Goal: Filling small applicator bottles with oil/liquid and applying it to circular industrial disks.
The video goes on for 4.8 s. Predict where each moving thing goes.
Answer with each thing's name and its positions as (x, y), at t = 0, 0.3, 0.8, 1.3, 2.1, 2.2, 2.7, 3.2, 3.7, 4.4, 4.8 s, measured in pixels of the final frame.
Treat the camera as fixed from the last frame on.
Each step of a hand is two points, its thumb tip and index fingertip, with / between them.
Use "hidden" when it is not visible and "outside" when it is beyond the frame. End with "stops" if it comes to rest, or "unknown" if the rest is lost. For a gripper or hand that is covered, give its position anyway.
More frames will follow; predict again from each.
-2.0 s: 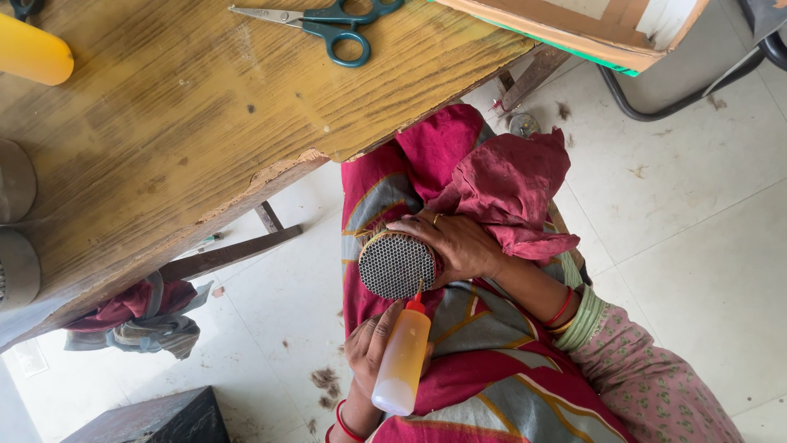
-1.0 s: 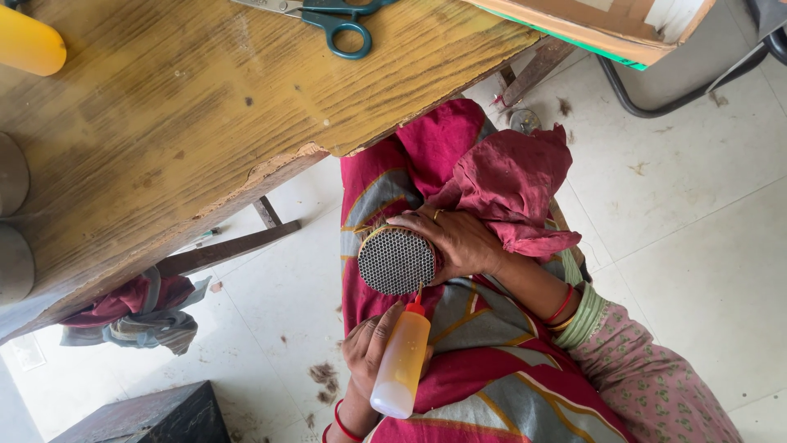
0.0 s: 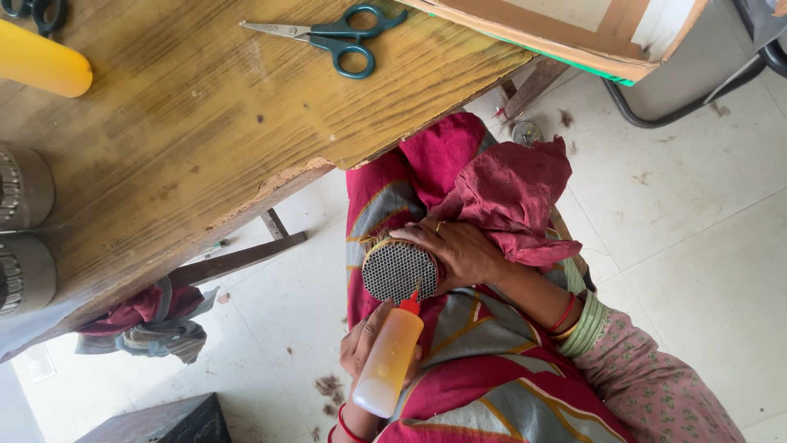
small applicator bottle with red nozzle: (389, 359) (392, 334) (395, 336) (397, 339) (399, 340) (398, 342) (398, 349) (400, 350) stops
left hand: (421, 340)/(398, 314) (420, 312)/(393, 286) (424, 315)/(401, 295) (428, 316)/(403, 295) (428, 318)/(402, 297) (429, 321)/(402, 299) (427, 323)/(398, 297) (429, 328)/(397, 298) (429, 330)/(397, 301) (428, 328)/(393, 298) (428, 336)/(394, 302)

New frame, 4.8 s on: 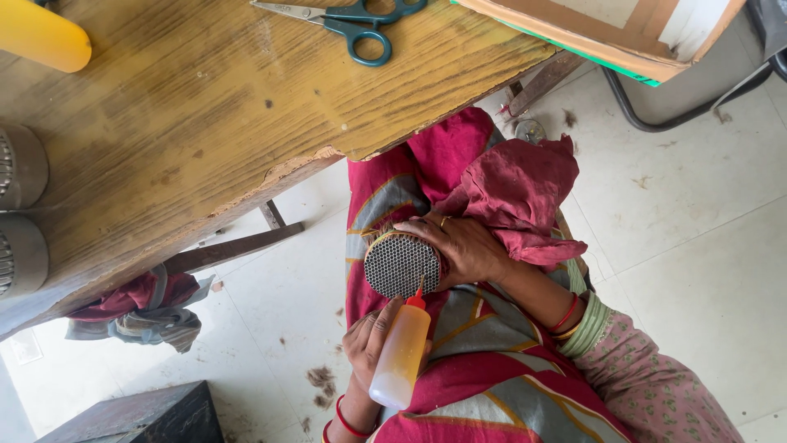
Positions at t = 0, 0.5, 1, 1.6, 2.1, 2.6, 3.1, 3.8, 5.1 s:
small applicator bottle with red nozzle: (400, 353) (400, 356) (401, 357) (401, 360) (400, 363) (398, 364) (402, 362) (405, 357) (411, 339)
left hand: (430, 335)/(397, 299) (429, 336)/(397, 301) (429, 338)/(396, 302) (429, 339)/(396, 302) (428, 342)/(395, 306) (428, 345)/(394, 309) (432, 347)/(397, 306) (430, 339)/(399, 301) (438, 323)/(405, 285)

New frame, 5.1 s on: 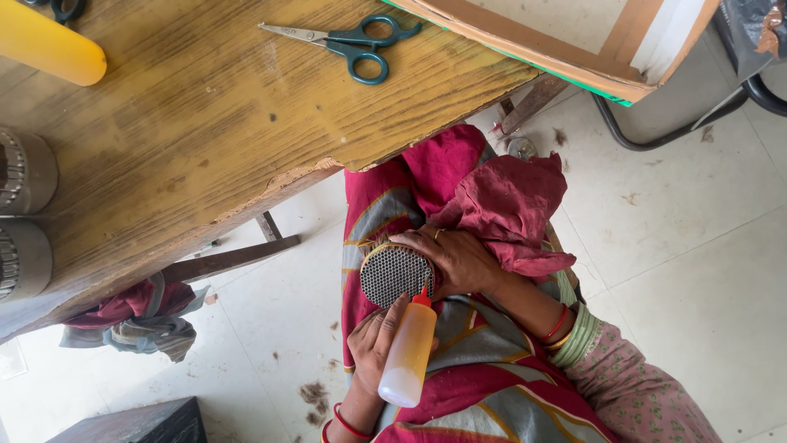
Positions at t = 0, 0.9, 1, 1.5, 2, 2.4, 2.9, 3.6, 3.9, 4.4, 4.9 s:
small applicator bottle with red nozzle: (408, 351) (394, 338) (394, 341) (392, 346) (394, 347) (393, 347) (393, 351) (395, 353) (394, 355) stops
left hand: (435, 335)/(402, 297) (425, 318)/(394, 290) (425, 320)/(394, 290) (425, 324)/(390, 290) (422, 326)/(389, 292) (424, 326)/(388, 289) (422, 328)/(389, 292) (422, 330)/(390, 299) (424, 334)/(391, 303) stops

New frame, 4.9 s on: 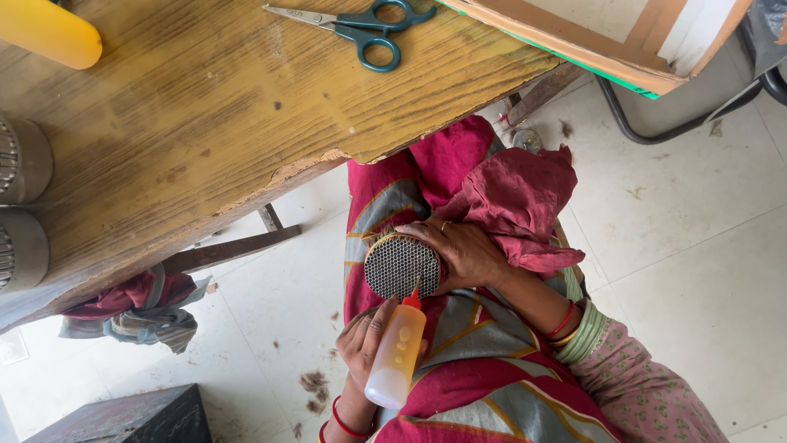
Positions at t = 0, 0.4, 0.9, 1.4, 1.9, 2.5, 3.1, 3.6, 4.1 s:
small applicator bottle with red nozzle: (396, 353) (397, 357) (396, 359) (397, 361) (397, 363) (397, 366) (397, 370) (378, 360) (387, 328)
left hand: (427, 332)/(393, 299) (425, 331)/(392, 298) (427, 336)/(394, 303) (427, 339)/(392, 303) (426, 341)/(396, 312) (422, 342)/(391, 307) (427, 349)/(393, 311) (415, 344)/(386, 310) (419, 312)/(389, 280)

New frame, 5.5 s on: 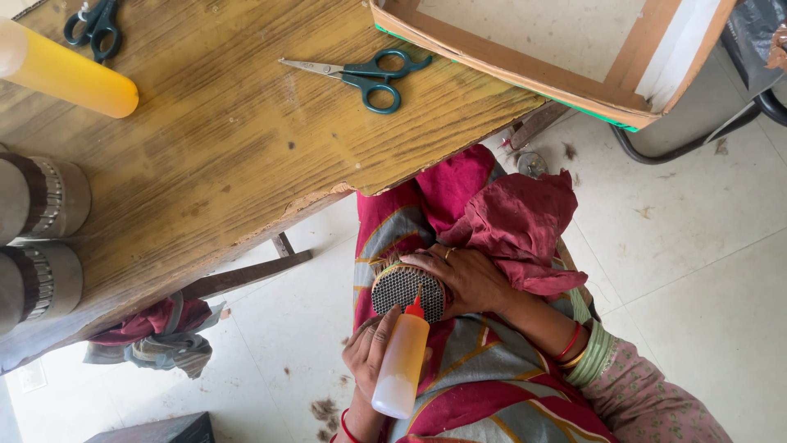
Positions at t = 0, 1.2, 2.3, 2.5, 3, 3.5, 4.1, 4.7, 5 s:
small applicator bottle with red nozzle: (401, 362) (400, 367) (400, 370) (402, 369) (402, 371) (402, 375) (402, 381) stops
left hand: (429, 341)/(394, 307) (429, 345)/(393, 309) (429, 350)/(394, 316) (430, 349)/(394, 315) (431, 351)/(394, 317) (430, 352)/(394, 318) (428, 355)/(396, 324) stops

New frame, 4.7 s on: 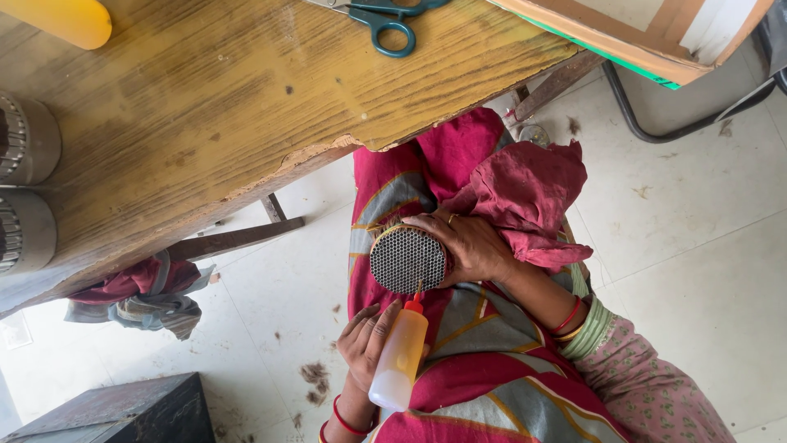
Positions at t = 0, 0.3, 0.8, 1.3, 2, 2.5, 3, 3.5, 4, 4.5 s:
small applicator bottle with red nozzle: (398, 357) (399, 359) (400, 363) (402, 363) (365, 356) (387, 201) (385, 202) (380, 206) (368, 212) (359, 215)
round bundle of metal brush ferrules: (408, 258) (408, 260) (408, 260) (408, 259) (409, 263) (432, 282) stops
maroon cloth rag: (524, 198) (524, 198) (524, 198) (524, 198) (524, 198) (517, 221) (472, 208) (461, 208) (425, 229) (385, 238)
left hand: (425, 336)/(395, 301) (423, 335)/(395, 299) (418, 336)/(394, 302) (409, 338)/(393, 306) (403, 342)/(383, 299) (388, 196)/(418, 215) (382, 192)/(413, 204) (373, 196)/(408, 204) (358, 208)/(400, 201) (345, 213)/(382, 201)
right hand: (430, 287)/(410, 217) (431, 287)/(410, 216) (431, 287)/(410, 216) (432, 288)/(410, 215) (433, 291)/(412, 220) (495, 248)/(511, 195) (456, 207)/(456, 178) (447, 218)/(439, 191) (421, 209)/(430, 207) (395, 205)/(396, 206)

